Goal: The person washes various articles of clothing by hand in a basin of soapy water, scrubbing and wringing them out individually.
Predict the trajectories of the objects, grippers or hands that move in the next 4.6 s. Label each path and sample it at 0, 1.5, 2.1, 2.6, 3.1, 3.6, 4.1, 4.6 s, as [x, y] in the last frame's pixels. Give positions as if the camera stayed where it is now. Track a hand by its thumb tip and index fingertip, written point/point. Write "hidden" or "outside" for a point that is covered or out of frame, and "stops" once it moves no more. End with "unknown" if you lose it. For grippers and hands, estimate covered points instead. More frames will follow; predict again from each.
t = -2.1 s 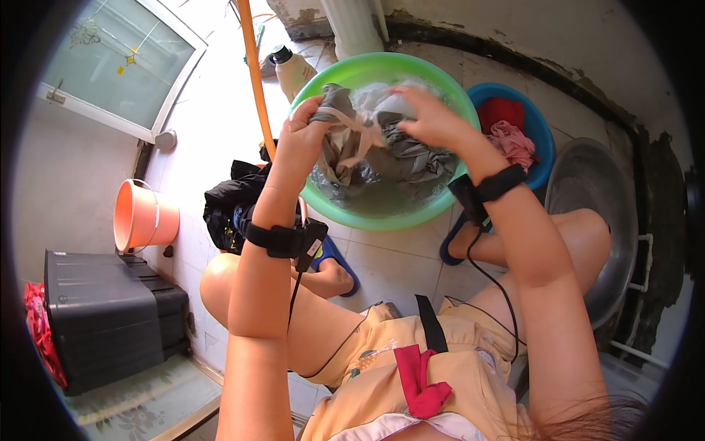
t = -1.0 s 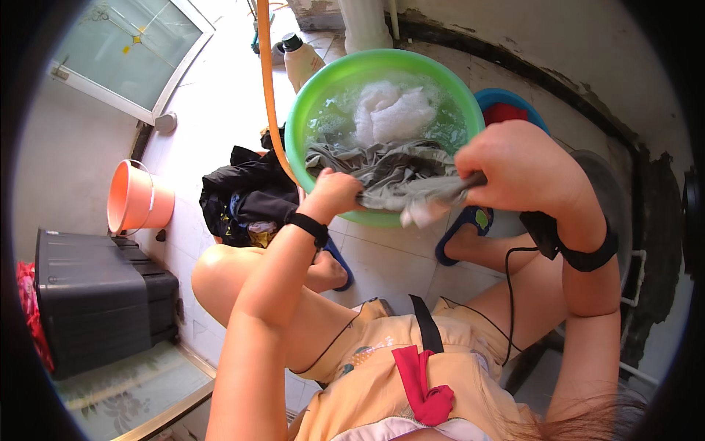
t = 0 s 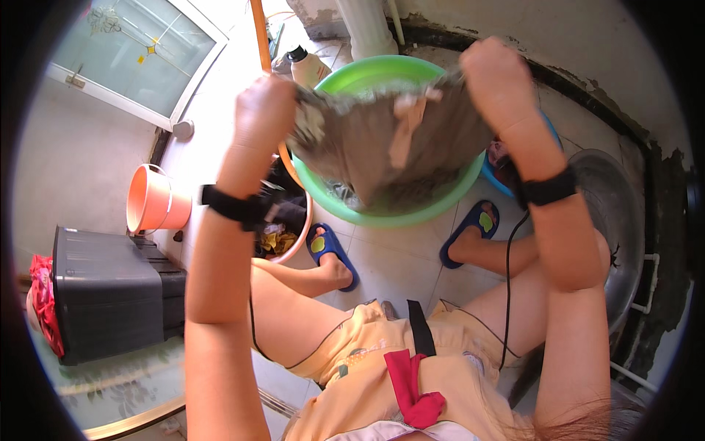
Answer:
olive-grey underwear with pink bow: [386, 141] [393, 144] [377, 137] [386, 139] [393, 153] [391, 153] [343, 80] [388, 139]
left hand: [287, 99]/[286, 99] [321, 97]/[325, 91] [351, 100]/[325, 79] [376, 175]/[381, 168] [382, 192]/[383, 192] [391, 124]/[388, 112] [293, 38]/[295, 31] [362, 179]/[338, 137]
right hand: [480, 71]/[479, 70] [433, 64]/[438, 63] [417, 73]/[424, 59] [403, 178]/[397, 168] [419, 193]/[416, 189] [372, 114]/[380, 100] [367, 163]/[376, 131] [384, 121]/[398, 90]

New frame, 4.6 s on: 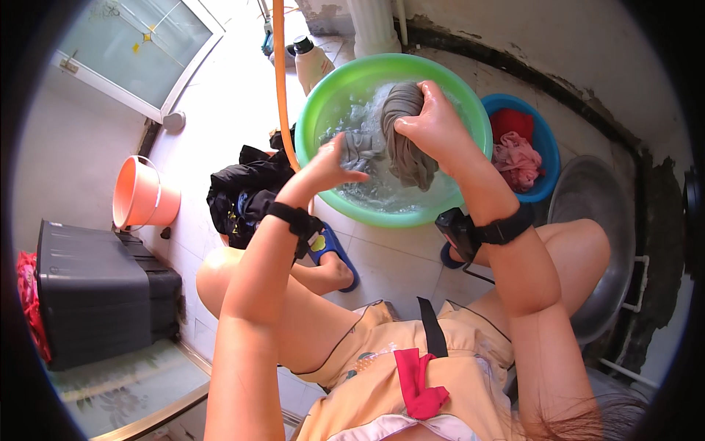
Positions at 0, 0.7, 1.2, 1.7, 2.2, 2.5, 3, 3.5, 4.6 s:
olive-grey underwear with pink bow: [404, 135] [379, 108] [406, 134] [409, 142] [414, 141] [418, 169] [387, 138] [373, 131] [484, 117]
left hand: [367, 176]/[342, 132] [367, 103]/[354, 83] [379, 120]/[389, 115] [381, 128]/[388, 119] [400, 156]/[397, 104] [405, 207]/[434, 132] [379, 115]/[379, 119] [355, 110]/[378, 112] [365, 134]/[360, 131]
right hand: [403, 116]/[415, 86] [434, 109]/[412, 119] [451, 112]/[401, 116] [457, 129]/[405, 124] [438, 131]/[412, 129] [428, 134]/[404, 138] [396, 116]/[403, 109] [368, 121]/[384, 111] [509, 89]/[521, 96]

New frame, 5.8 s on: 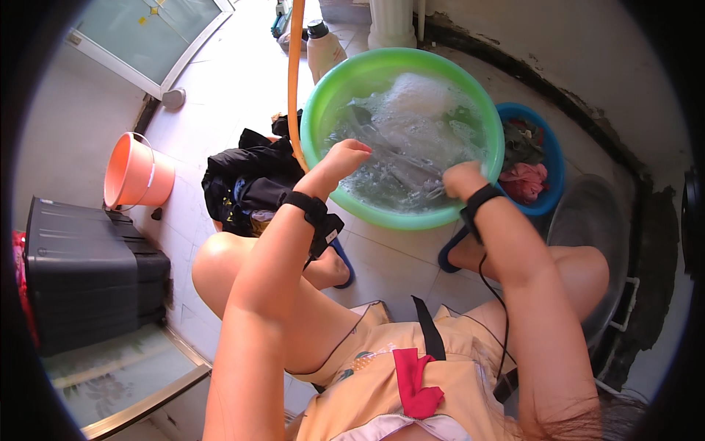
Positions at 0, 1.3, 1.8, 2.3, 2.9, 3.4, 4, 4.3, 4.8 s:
plain grey underwear: [399, 168] [438, 163] [424, 144] [427, 146] [425, 146] [423, 153] [424, 149] [456, 160] [473, 76]
left hand: [372, 153]/[373, 152] [380, 164]/[380, 164] [382, 164]/[380, 165] [384, 167]/[383, 166] [377, 172]/[378, 165] [389, 177]/[392, 172] [379, 186]/[381, 180] [355, 142]/[358, 140] outside
right hand: [455, 187]/[459, 181] [432, 208]/[435, 200] [433, 123]/[436, 111] [435, 198]/[433, 194] [427, 165]/[419, 160] [437, 182]/[442, 177] [433, 191]/[441, 185] [530, 146]/[541, 142] [587, 39]/[597, 38]

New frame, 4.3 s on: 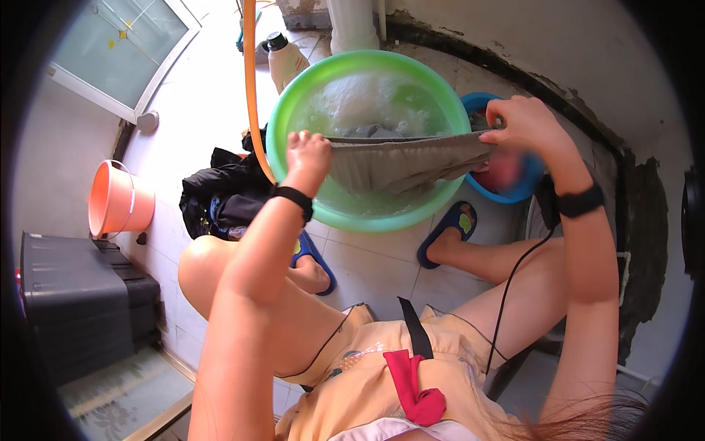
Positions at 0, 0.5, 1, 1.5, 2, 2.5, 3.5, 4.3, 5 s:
plain grey underwear: [397, 162] [397, 73] [373, 159] [353, 169] [366, 152] [363, 131] [361, 162] [369, 136] [366, 153]
left hand: [316, 152]/[318, 150] [213, 1]/outside [347, 155]/[351, 146] [362, 185]/[363, 180] [313, 121]/[296, 111] [327, 110]/[313, 102] [325, 147]/[317, 144] [347, 175]/[346, 176] [321, 137]/[313, 131]
right hand: [488, 135]/[499, 128] [536, 14]/[547, 12] [398, 159]/[399, 152] [391, 183]/[388, 183] [420, 91]/[419, 84] [412, 92]/[415, 79] [405, 135]/[398, 134] [392, 163]/[385, 156] [415, 132]/[403, 128]

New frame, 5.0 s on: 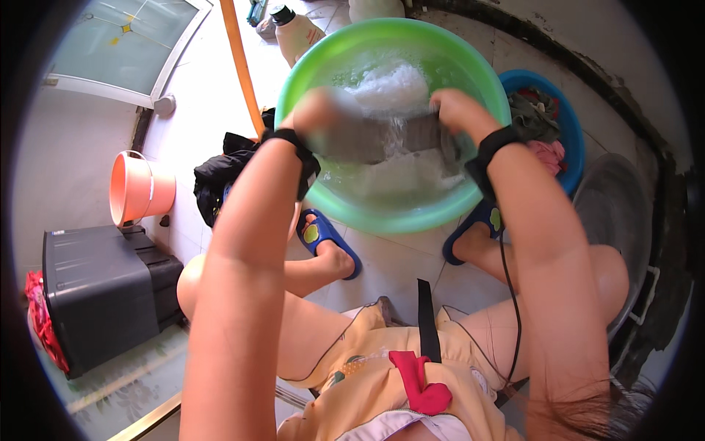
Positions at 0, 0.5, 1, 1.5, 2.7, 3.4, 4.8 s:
plain grey underwear: [388, 136] [398, 50] [396, 115] [398, 144] [386, 176] [377, 133] [353, 140]
left hand: [336, 118]/[327, 112] outside [380, 141]/[377, 132] [372, 166]/[372, 159] [353, 175]/[325, 123] [367, 140]/[364, 107] [330, 105]/[361, 106]
right hand: [444, 113]/[430, 107] outside [414, 129]/[407, 124] [426, 151]/[425, 150] [390, 147]/[402, 102] [422, 93]/[381, 106] [343, 127]/[368, 107]

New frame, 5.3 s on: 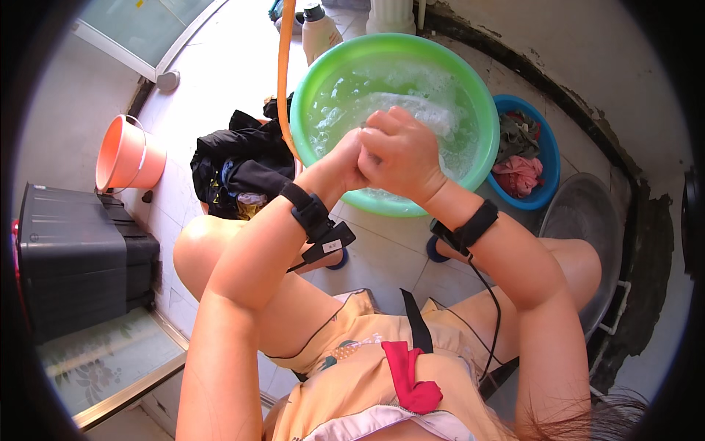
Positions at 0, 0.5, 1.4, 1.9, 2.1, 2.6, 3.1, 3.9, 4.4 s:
plain grey underwear: [369, 149] [377, 173] [516, 151] stops
white underwear: [408, 116] [408, 116] [402, 133] [402, 102] [408, 102] [379, 118] [369, 75] [383, 150] [368, 144]
left hand: [383, 124]/[396, 129] [396, 142]/[401, 150] [366, 149]/[363, 151] [410, 177]/[405, 156] [381, 133]/[376, 126] [365, 63]/[362, 81] outside [378, 147]/[382, 140] [355, 158]/[356, 155]
right hand: [373, 145]/[374, 142] [392, 163]/[394, 162] [409, 186]/[407, 180] [434, 39]/[423, 41] [497, 33]/[488, 28] [428, 93]/[435, 83] [491, 29]/[492, 35] [425, 130]/[421, 124] [413, 168]/[410, 167]

